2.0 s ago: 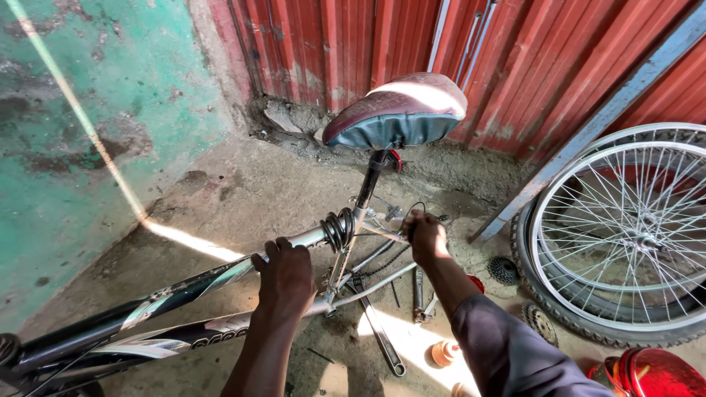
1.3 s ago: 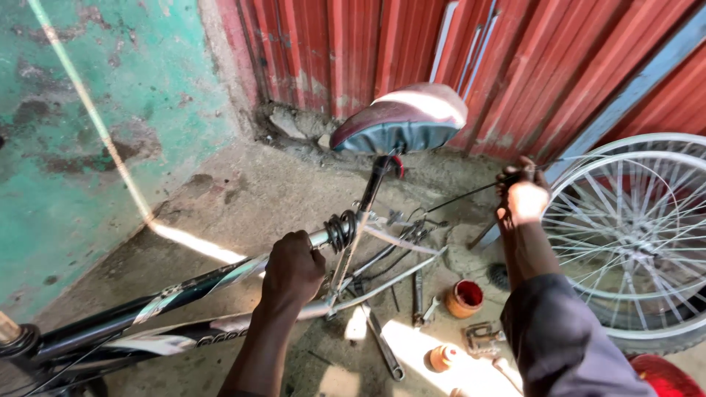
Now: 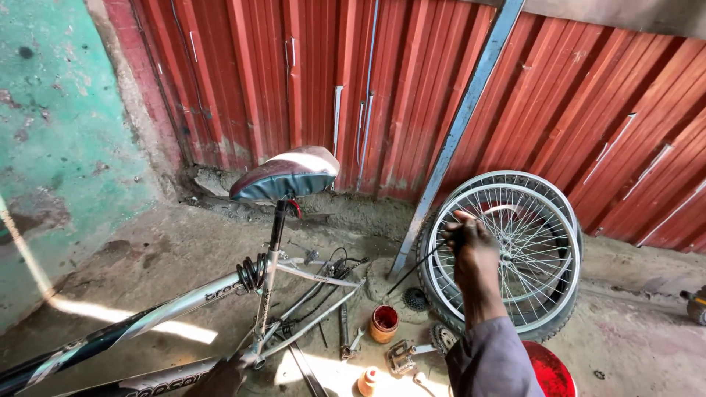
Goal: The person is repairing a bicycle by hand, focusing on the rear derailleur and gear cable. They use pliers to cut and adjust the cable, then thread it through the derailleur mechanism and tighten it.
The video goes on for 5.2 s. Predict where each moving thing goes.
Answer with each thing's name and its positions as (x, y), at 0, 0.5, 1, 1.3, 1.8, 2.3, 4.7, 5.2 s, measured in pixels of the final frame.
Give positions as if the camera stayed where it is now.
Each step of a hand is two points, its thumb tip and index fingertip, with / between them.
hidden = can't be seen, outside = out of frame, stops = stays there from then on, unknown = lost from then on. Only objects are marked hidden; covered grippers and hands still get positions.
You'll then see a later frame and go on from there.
black gear cable with housing: (430, 254) (378, 259) (354, 262) (373, 257) (344, 262) (318, 282) (234, 295) (242, 277)
red-handled pliers: hidden hidden hidden hidden hidden hidden (317, 383) (302, 275)
left hand: (273, 371)/(276, 356) (260, 321)/(254, 318) (307, 338)/(304, 355) (264, 355)/(267, 362) (293, 358)/(291, 371) (273, 305)/(280, 302) (242, 256)/(242, 255) (252, 269)/(251, 266)
right hand: (472, 219)/(458, 212) (399, 223)/(386, 220) (384, 222)/(373, 219) (410, 220)/(401, 216) (364, 232)/(352, 229) (330, 252)/(317, 250) (318, 393)/(315, 378) (297, 294)/(284, 291)

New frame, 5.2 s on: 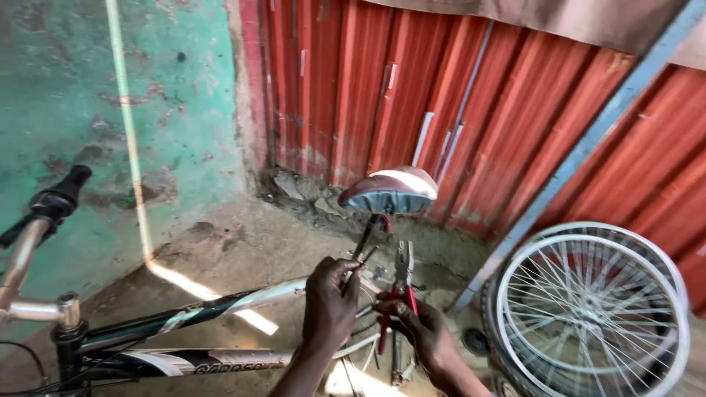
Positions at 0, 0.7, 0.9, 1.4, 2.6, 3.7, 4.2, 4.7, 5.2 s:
black gear cable with housing: (347, 281) (338, 278) (311, 297) (291, 289) (296, 327) (284, 319) (283, 325) (285, 312) (297, 324)
red-handled pliers: (402, 289) (398, 286) (367, 309) (341, 334) (378, 284) (376, 292) stops
left hand: (357, 275)/(356, 272) (337, 265)/(341, 262) (308, 250)/(311, 248) (273, 248)/(277, 246) (365, 280)/(362, 276) (360, 284)/(359, 284) (361, 285)/(359, 282) (375, 282)/(355, 275) (386, 277)/(357, 283)
right hand: (398, 306)/(380, 301) (385, 307)/(374, 299) (360, 334)/(354, 334) (335, 369)/(333, 363) (377, 309)/(376, 301) (370, 316)/(375, 311) (376, 310)/(377, 314) (373, 311)/(372, 313) (373, 317)/(376, 310)

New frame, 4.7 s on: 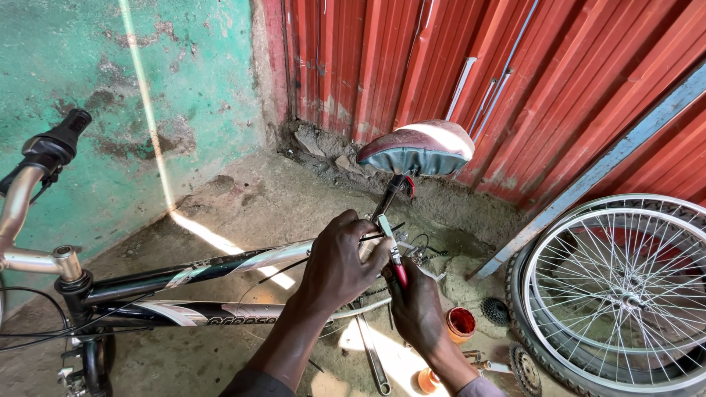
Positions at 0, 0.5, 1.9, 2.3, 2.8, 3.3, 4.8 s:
black gear cable with housing: (291, 266) (304, 280) (310, 282) (311, 291) (307, 284) (305, 283) (312, 291)
left hand: (392, 244)/(370, 234) (404, 239)/(372, 243) (381, 248)/(385, 235) (381, 249)/(386, 240) (378, 259)/(386, 241) (377, 252)/(386, 240) (392, 247)/(390, 251)
right hand: (386, 273)/(385, 275) (386, 280)/(389, 272) (400, 271)/(398, 278) (395, 271)/(392, 281) (391, 278)/(388, 286) (390, 276)/(386, 283) (391, 283)/(388, 288)

